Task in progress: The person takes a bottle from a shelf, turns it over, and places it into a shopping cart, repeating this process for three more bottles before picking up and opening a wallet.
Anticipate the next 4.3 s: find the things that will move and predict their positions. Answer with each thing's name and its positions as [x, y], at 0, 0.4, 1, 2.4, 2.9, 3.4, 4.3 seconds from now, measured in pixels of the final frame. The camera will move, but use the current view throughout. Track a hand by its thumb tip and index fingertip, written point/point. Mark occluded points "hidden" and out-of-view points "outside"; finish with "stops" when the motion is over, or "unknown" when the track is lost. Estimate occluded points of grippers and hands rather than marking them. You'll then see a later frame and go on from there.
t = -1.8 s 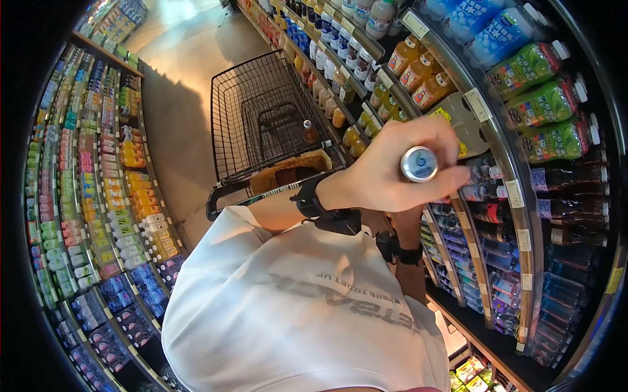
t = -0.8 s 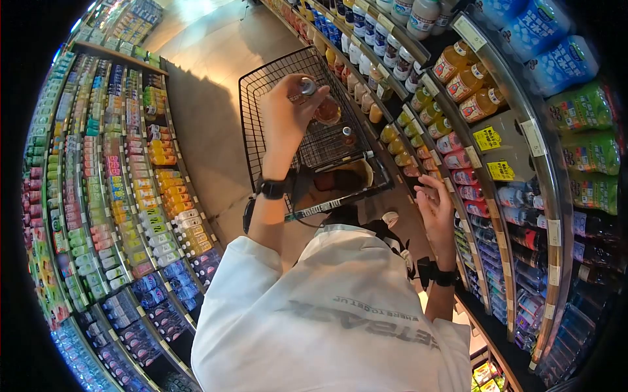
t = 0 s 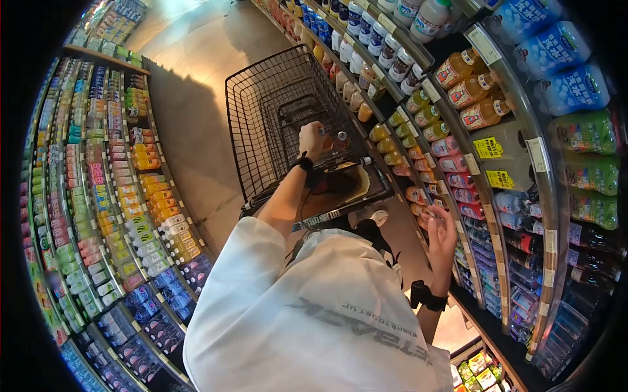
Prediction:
glass bottle of amber drink with silver cap: [327, 140] [327, 145] [331, 143] [328, 163] stops
glass bottle of amber drink with silver cap: hidden hidden hidden [591, 283] [586, 326] [565, 304] [459, 225]
left hand: [324, 134]/[321, 128] [321, 140]/[322, 134] [333, 145]/[327, 145] [340, 121]/[323, 102] [350, 103]/[336, 80] [455, 169]/[454, 156] [503, 260]/[521, 216]
right hand: [432, 219]/[433, 207] [433, 221]/[432, 210] [445, 225]/[446, 214] [601, 284]/[604, 293] unknown

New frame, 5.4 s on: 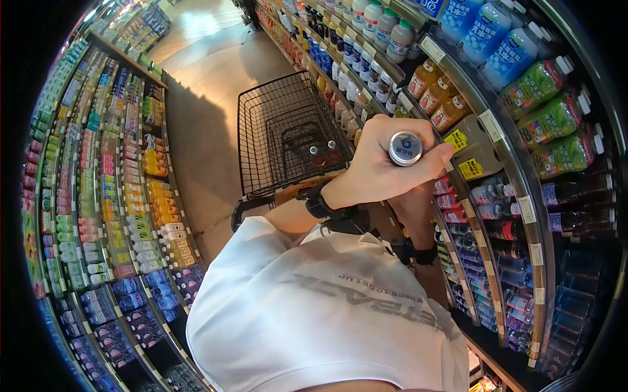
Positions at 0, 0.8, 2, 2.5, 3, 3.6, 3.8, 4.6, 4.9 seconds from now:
glass bottle of amber drink with silver cap: [405, 157] [401, 166] [396, 163] [334, 144] [283, 127] [298, 156] [298, 155] [299, 163] [299, 164]
left hand: [448, 153]/[422, 168] [440, 157]/[403, 171] [412, 171]/[427, 130] [332, 125]/[326, 98] [289, 122]/[282, 116] [298, 156]/[294, 149] [297, 153]/[296, 148] [302, 165]/[298, 157] [296, 153]/[295, 150]
right hand: [374, 176]/[401, 143] [378, 192]/[395, 159] [368, 194]/[377, 161] [343, 175]/[350, 155] [368, 165]/[366, 160] [378, 188]/[375, 187] [379, 189]/[376, 188] [395, 193]/[392, 190] [433, 195]/[431, 189]

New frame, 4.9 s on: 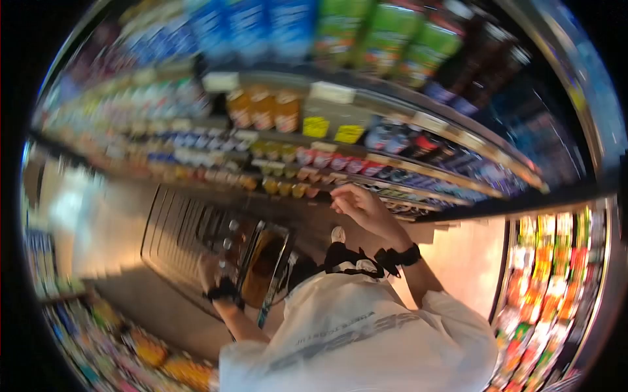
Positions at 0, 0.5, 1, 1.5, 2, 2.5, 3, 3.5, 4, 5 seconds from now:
glass bottle of amber drink with silver cap: hidden [509, 77] [508, 73] [534, 112] [373, 176] [271, 255] [259, 240] [278, 235] [285, 244] [321, 242]
left hand: [219, 255]/[215, 253] [198, 249]/[186, 249] [190, 245]/[177, 242] [193, 247]/[179, 236] [260, 211]/[258, 182] [214, 216]/[234, 177] [222, 233]/[234, 250] [288, 233]/[285, 261] [323, 265]/[290, 286] [341, 245]/[311, 279]
right hand: [340, 200]/[334, 195] [503, 99]/[513, 94] [495, 74]/[509, 70] [519, 108]/[541, 112] [382, 174]/[356, 149] [283, 256]/[265, 251] [280, 238]/[280, 196] [293, 253]/[275, 213] [296, 256]/[279, 215] [297, 254]/[287, 221]

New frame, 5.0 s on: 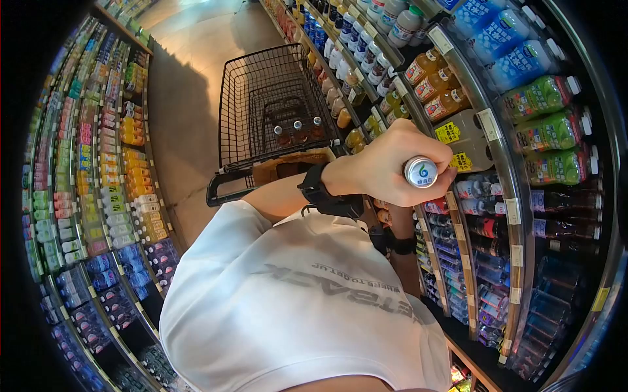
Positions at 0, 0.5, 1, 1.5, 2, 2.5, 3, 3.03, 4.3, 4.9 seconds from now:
glass bottle of amber drink with silver cap: [417, 174] [397, 125] [333, 98] [215, 73] [246, 115] [255, 124] [258, 129] [258, 129] [271, 144] [271, 144]
left hand: [451, 178]/[412, 173] [413, 94]/[406, 84] [338, 64]/[333, 61] [248, 76]/[242, 72] [257, 120]/[250, 117] [263, 131]/[258, 125] [264, 137]/[260, 131] [264, 138]/[261, 132] [257, 114]/[253, 112] [275, 76]/[273, 75]
right hand: [372, 172]/[388, 149] [367, 161]/[383, 145] [350, 147]/[363, 125] [347, 139]/[342, 134] [361, 148]/[356, 145] [365, 149]/[361, 146] [369, 147]/[364, 145] [369, 148]/[364, 145] [473, 172]/[468, 165] [577, 255]/[583, 253]

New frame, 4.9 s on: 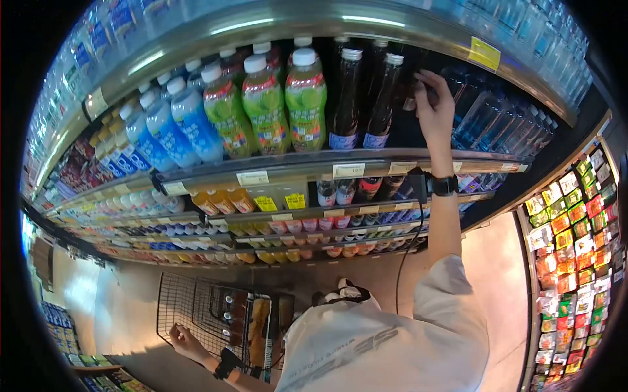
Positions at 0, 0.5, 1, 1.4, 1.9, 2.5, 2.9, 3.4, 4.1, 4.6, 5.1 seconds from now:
glass bottle of amber drink with silver cap: hidden [420, 80] [420, 83] [427, 94] [449, 142] [263, 268] [250, 247] [269, 281] [256, 293] [239, 285] [240, 294]
left hand: [177, 325]/[175, 324] [180, 319]/[178, 317] [182, 319]/[181, 317] [175, 312]/[173, 308] [163, 301]/[157, 292] [277, 307]/[253, 241] [272, 271]/[216, 246] [265, 268]/[262, 241] [236, 270]/[232, 233] [211, 256]/[195, 237] [217, 279]/[234, 301]
right hand: [418, 85]/[420, 73] [417, 59]/[431, 49] [420, 61]/[431, 50] [428, 84]/[441, 68] [476, 125]/[493, 95] [272, 229]/[247, 192] [237, 240]/[230, 216] [260, 274]/[254, 266] [280, 286]/[259, 309] [273, 292]/[253, 301] [250, 308]/[241, 269]

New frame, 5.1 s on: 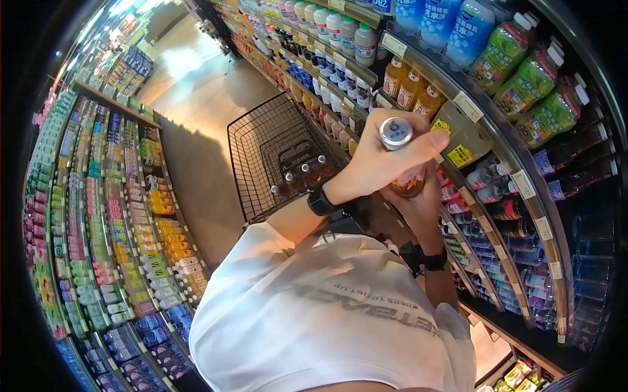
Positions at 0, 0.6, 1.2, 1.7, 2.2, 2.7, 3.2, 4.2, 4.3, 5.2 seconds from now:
glass bottle of amber drink with silver cap: [404, 165] [406, 168] [415, 151] [411, 153] [411, 151] [412, 155] [405, 153] [383, 146] [372, 156] [250, 178]
left hand: [442, 134]/[416, 164] [443, 184]/[412, 186] [450, 149]/[421, 164] [438, 156]/[415, 164] [438, 153]/[415, 161] [438, 160]/[416, 166] [435, 147]/[408, 160] [385, 111]/[387, 100] [373, 124]/[372, 111] [221, 169]/[220, 146]
right hand: [376, 183]/[407, 150] [379, 197]/[397, 164] [388, 173]/[408, 150] [384, 170]/[404, 153] [383, 168]/[403, 149] [383, 170]/[395, 157] [375, 172]/[392, 153] [393, 179]/[386, 170] [378, 195]/[373, 177] [279, 191]/[274, 191]

